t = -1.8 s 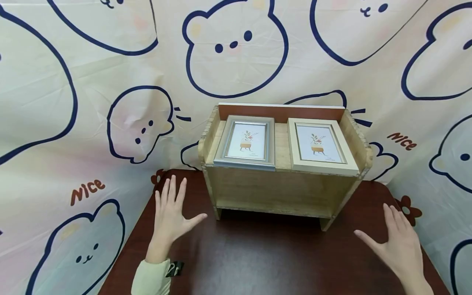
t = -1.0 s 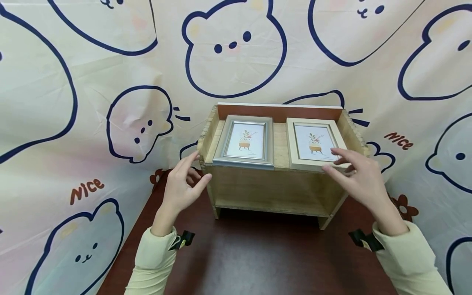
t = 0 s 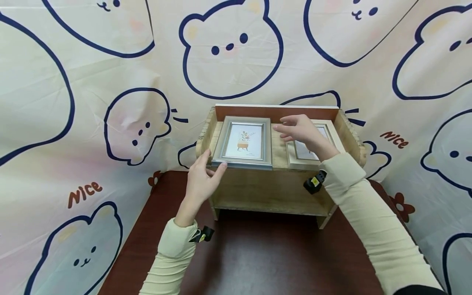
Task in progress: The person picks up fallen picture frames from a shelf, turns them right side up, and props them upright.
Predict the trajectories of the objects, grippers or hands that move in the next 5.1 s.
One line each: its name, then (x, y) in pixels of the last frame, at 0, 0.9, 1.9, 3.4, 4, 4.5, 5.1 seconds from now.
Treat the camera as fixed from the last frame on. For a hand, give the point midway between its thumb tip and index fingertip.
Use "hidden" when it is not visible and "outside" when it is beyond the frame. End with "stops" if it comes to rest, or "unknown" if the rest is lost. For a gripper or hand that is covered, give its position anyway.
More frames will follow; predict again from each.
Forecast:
silver picture frame: (243, 142) (244, 142) (246, 136) (247, 123) (247, 120) (245, 119) (243, 117)
right hand: (272, 124) (263, 135) (267, 132) (269, 120) (273, 99) (269, 93) (267, 90)

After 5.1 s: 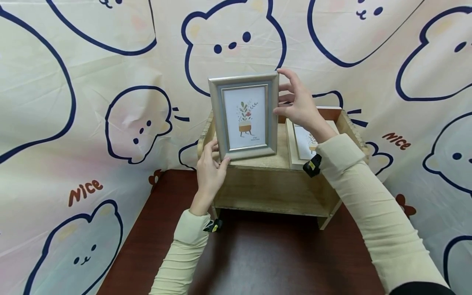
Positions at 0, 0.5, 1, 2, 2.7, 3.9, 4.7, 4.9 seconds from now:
left hand: (219, 150) (217, 148) (216, 131) (223, 138) (227, 139) (238, 137) (242, 135) (236, 134)
right hand: (270, 90) (271, 89) (271, 89) (255, 86) (244, 90) (241, 96) (243, 99) (243, 99)

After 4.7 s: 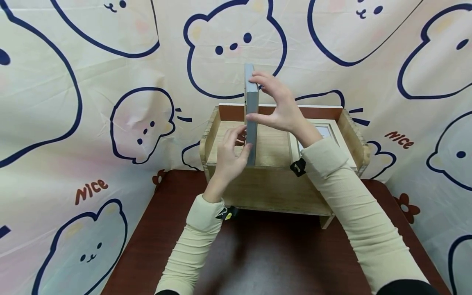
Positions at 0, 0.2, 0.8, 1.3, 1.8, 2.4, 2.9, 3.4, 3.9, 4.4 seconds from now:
silver picture frame: (251, 115) (251, 115) (251, 114) (240, 114) (238, 116) stops
left hand: (243, 135) (238, 133) (229, 130) (219, 132) (217, 135) (235, 134) stops
right hand: (243, 99) (244, 99) (245, 99) (227, 100) (218, 104) (225, 106) (225, 106) (222, 103) (220, 85) (222, 86)

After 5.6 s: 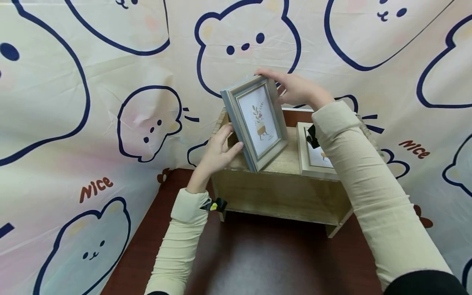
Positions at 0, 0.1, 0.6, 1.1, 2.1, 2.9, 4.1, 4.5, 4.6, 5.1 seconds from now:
left hand: (238, 134) (238, 134) (234, 132) (222, 122) (214, 119) (237, 135) (306, 155) (301, 157) stops
right hand: (262, 86) (263, 84) (267, 84) (271, 88) (274, 92) (323, 109) (342, 137) stops

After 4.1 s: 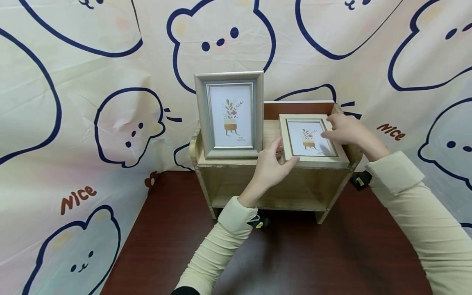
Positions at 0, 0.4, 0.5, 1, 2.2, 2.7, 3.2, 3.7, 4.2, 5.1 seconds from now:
cream picture frame: (311, 139) (307, 140) (307, 140) (307, 138) (310, 121) (312, 119) (315, 117) stops
right hand: (320, 126) (319, 125) (320, 126) (320, 126) (330, 110) (335, 109) (338, 106) (338, 91) (334, 86) (319, 83)

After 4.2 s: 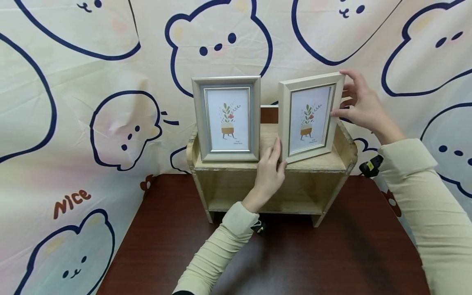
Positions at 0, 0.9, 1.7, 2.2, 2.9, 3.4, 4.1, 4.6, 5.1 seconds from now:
cream picture frame: (309, 118) (309, 119) (308, 119) (308, 119) (306, 116) (308, 116) (309, 115) (305, 116) (298, 116)
left hand: (278, 149) (282, 152) (282, 152) (282, 153) (288, 156) (293, 156) (295, 150) (287, 142) (276, 143)
right hand: (329, 91) (315, 88) (299, 92) (298, 95) (304, 100) (309, 101) (309, 101) (300, 101) (290, 103)

